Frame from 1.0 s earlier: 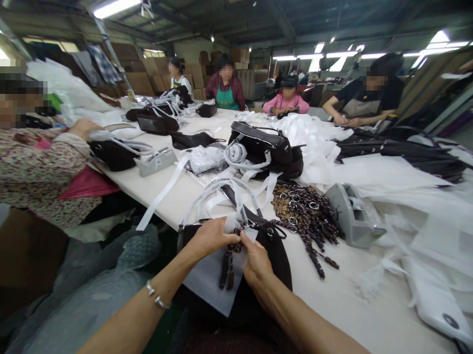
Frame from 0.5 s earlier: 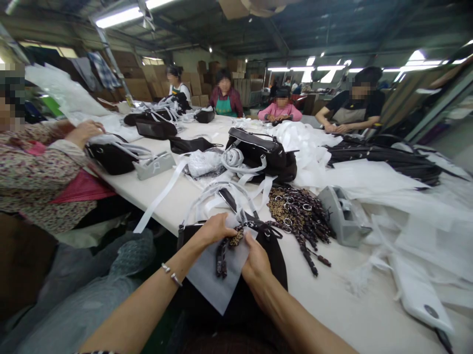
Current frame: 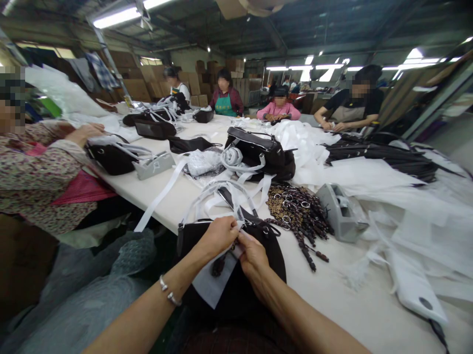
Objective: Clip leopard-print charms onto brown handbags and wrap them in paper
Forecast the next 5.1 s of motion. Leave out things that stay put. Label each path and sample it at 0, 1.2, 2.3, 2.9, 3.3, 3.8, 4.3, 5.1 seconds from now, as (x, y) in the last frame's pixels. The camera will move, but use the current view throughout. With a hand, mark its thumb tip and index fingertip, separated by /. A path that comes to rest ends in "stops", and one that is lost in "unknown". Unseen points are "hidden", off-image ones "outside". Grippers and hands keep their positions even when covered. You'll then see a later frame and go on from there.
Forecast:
leopard-print chain charm: (221, 262) (222, 256) (209, 256) hidden hidden hidden (214, 263) (216, 260)
white wrapping paper sheet: (216, 275) (217, 268) (209, 263) (218, 264) (222, 271) (220, 268) (215, 263) (217, 261)
left hand: (235, 231)/(237, 234) (235, 232)/(233, 235) (238, 234)/(236, 232) (237, 237)/(236, 231) (239, 244)/(236, 233) (239, 240)/(241, 234) (237, 236)/(236, 234) (240, 231)/(237, 234)
right hand: (237, 232)/(239, 230) (238, 230)/(238, 228) (248, 238)/(237, 233) (239, 236)/(239, 237) (237, 234)/(239, 233) (246, 230)/(243, 222) (280, 205)/(281, 200) (361, 210)/(362, 215)

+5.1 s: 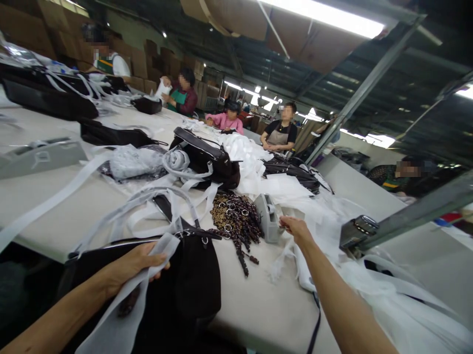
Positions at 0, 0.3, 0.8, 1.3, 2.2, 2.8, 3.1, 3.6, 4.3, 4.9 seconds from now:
white wrapping paper sheet: (133, 300) (131, 301) (133, 301) (134, 303) (136, 297) (132, 304) (130, 306) (127, 324) (111, 343) (101, 344)
left hand: (172, 252)/(170, 255) (173, 251)/(168, 253) (169, 257)/(170, 253) (164, 259)/(170, 252) (160, 258)/(164, 253) (160, 262)/(164, 251) (161, 261)/(164, 250) (148, 290)/(152, 263) (128, 328)/(134, 315) (105, 334)/(111, 314)
right hand: (282, 217)/(283, 221) (284, 233)/(287, 241) (199, 243)/(200, 234) (163, 243)/(168, 238) (179, 245)/(189, 242) (174, 235)/(172, 239) (169, 233)/(159, 226) (161, 291)/(159, 302) (138, 320)/(130, 328) (120, 323)/(121, 301)

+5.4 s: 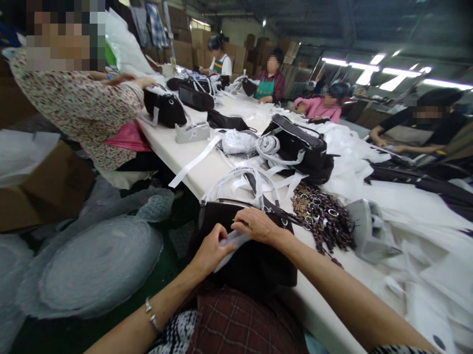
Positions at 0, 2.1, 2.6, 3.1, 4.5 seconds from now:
white wrapping paper sheet: (232, 246) (237, 254) (233, 255) (236, 256) (229, 252)
left hand: (233, 245)/(228, 239) (239, 264)/(241, 259) (235, 263)/(239, 260) (239, 261)/(241, 260) (229, 258)/(234, 248)

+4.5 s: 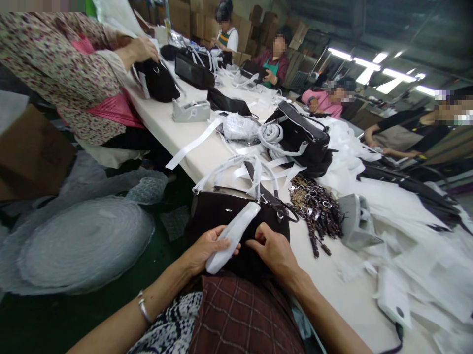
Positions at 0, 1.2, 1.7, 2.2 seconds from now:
dark brown handbag with white-wrapped handles: (238, 231) (239, 223) (246, 127) (242, 72)
white wrapping paper sheet: (232, 236) (239, 227) (239, 113) hidden
left hand: (234, 242)/(236, 233) (203, 213)/(202, 208) (156, 135)/(152, 128) (250, 193)/(252, 183)
right hand: (249, 242)/(258, 241) (275, 227)/(270, 231) (313, 73)/(306, 88) (309, 104)/(313, 101)

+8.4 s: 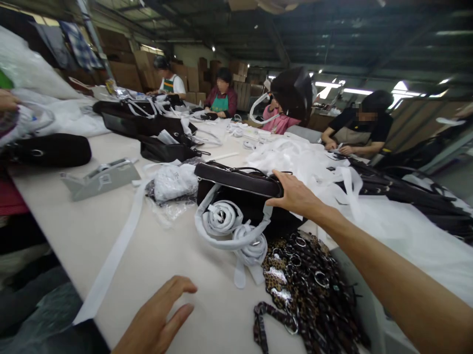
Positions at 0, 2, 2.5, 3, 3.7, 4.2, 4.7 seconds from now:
dark brown handbag with white-wrapped handles: (248, 199) outside hidden hidden outside outside outside
coiled white-wrapped strap: (221, 217) hidden hidden hidden outside outside outside
right hand: (270, 199)/(275, 171) outside/(271, 348) unknown

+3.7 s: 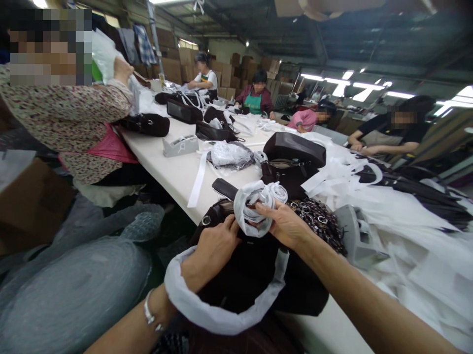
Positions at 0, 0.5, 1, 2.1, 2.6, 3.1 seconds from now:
dark brown handbag with white-wrapped handles: (255, 265) (255, 270) (247, 277) (255, 290) (259, 254) (267, 245)
coiled white-wrapped strap: (253, 208) (253, 206) (245, 214) (238, 294) hidden hidden
left hand: (235, 236)/(238, 224) (222, 234)/(228, 228) (225, 245)/(227, 248) (227, 326)/(238, 319) (239, 218)/(238, 214) (244, 240)/(251, 221)
right hand: (256, 204)/(254, 199) (257, 203)/(255, 199) (248, 210)/(246, 206) (254, 288)/(244, 278) (269, 228)/(264, 220) (282, 203)/(276, 212)

